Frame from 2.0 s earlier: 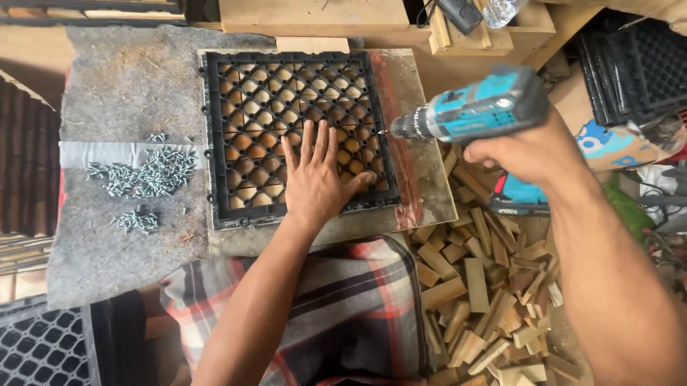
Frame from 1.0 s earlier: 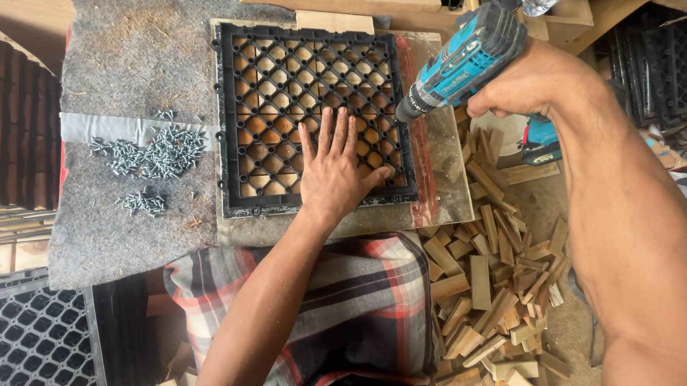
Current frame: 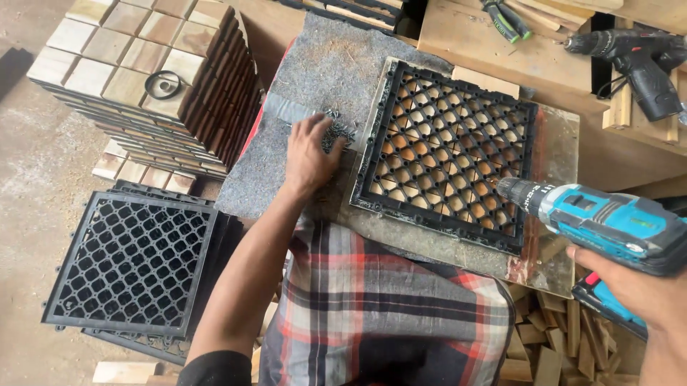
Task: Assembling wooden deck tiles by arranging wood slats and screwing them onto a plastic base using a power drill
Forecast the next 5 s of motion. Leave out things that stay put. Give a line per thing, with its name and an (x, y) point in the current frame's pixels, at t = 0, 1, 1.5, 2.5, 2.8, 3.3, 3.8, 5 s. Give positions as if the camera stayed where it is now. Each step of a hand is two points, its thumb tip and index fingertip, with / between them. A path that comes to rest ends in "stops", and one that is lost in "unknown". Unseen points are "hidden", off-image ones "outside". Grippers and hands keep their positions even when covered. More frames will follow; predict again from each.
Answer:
teal cordless drill: (606, 223) (664, 301) (620, 296) (618, 307) (622, 307) (667, 150) (631, 119) (621, 142)
small silver screw: hidden hidden (500, 184) (510, 191) (516, 186) (543, 149) (531, 150) hidden
left hand: (348, 139)/(332, 118) (318, 121)/(324, 119) (493, 166)/(493, 177) (501, 181)/(509, 187) (509, 181)/(518, 189) (511, 184)/(481, 128) (511, 183)/(482, 127) (344, 115)/(342, 112)
right hand: (566, 247)/(589, 210) (604, 304)/(634, 286) (561, 287)/(580, 280) (611, 301)/(617, 263) (601, 302)/(626, 265) (637, 195)/(638, 178) (616, 167)/(619, 160) (599, 183)/(600, 175)

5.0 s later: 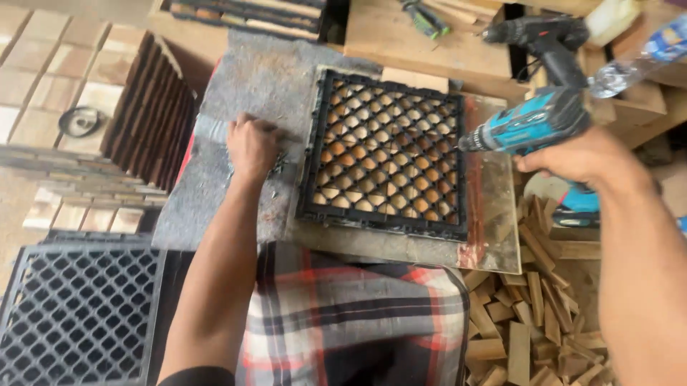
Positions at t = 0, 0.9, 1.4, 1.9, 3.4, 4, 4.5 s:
teal cordless drill: (534, 121) (559, 192) (532, 218) (558, 103) (520, 75) (566, 102) (579, 172)
small silver screw: hidden (434, 117) (444, 137) (460, 115) hidden hidden hidden
left hand: (281, 127)/(279, 124) (424, 112)/(429, 123) (437, 128)/(441, 139) (444, 149)/(410, 106) (438, 150)/(408, 111) (264, 122)/(262, 121) (402, 111)/(402, 116)
right hand: (521, 162)/(521, 154) (512, 196)/(522, 199) (516, 212)/(526, 174) (542, 146)/(542, 142) (523, 122)/(536, 121) (526, 143)/(531, 130) (554, 175)/(552, 163)

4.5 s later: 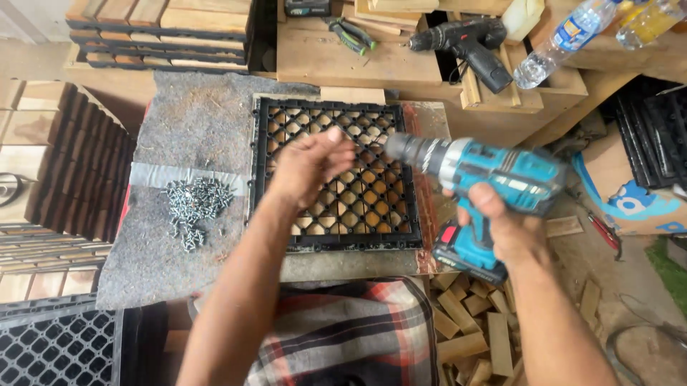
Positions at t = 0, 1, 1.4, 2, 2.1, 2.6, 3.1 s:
teal cordless drill: (499, 175) (484, 205) (476, 89) (435, 60) (431, 52) (422, 51) (415, 53)
small silver screw: hidden (371, 158) (392, 114) (374, 109) (374, 110) hidden hidden
left hand: (336, 135)/(339, 139) (369, 146)/(380, 156) (381, 171)/(341, 134) (380, 169)/(340, 134) (380, 169)/(340, 134) (379, 170)/(339, 134) (239, 142)/(243, 133)
right hand: (477, 181)/(478, 168) (492, 211)/(466, 172) (448, 103)/(458, 102) (413, 85)/(418, 84) (410, 77)/(417, 82) (405, 68)/(413, 81) (398, 76)/(413, 86)

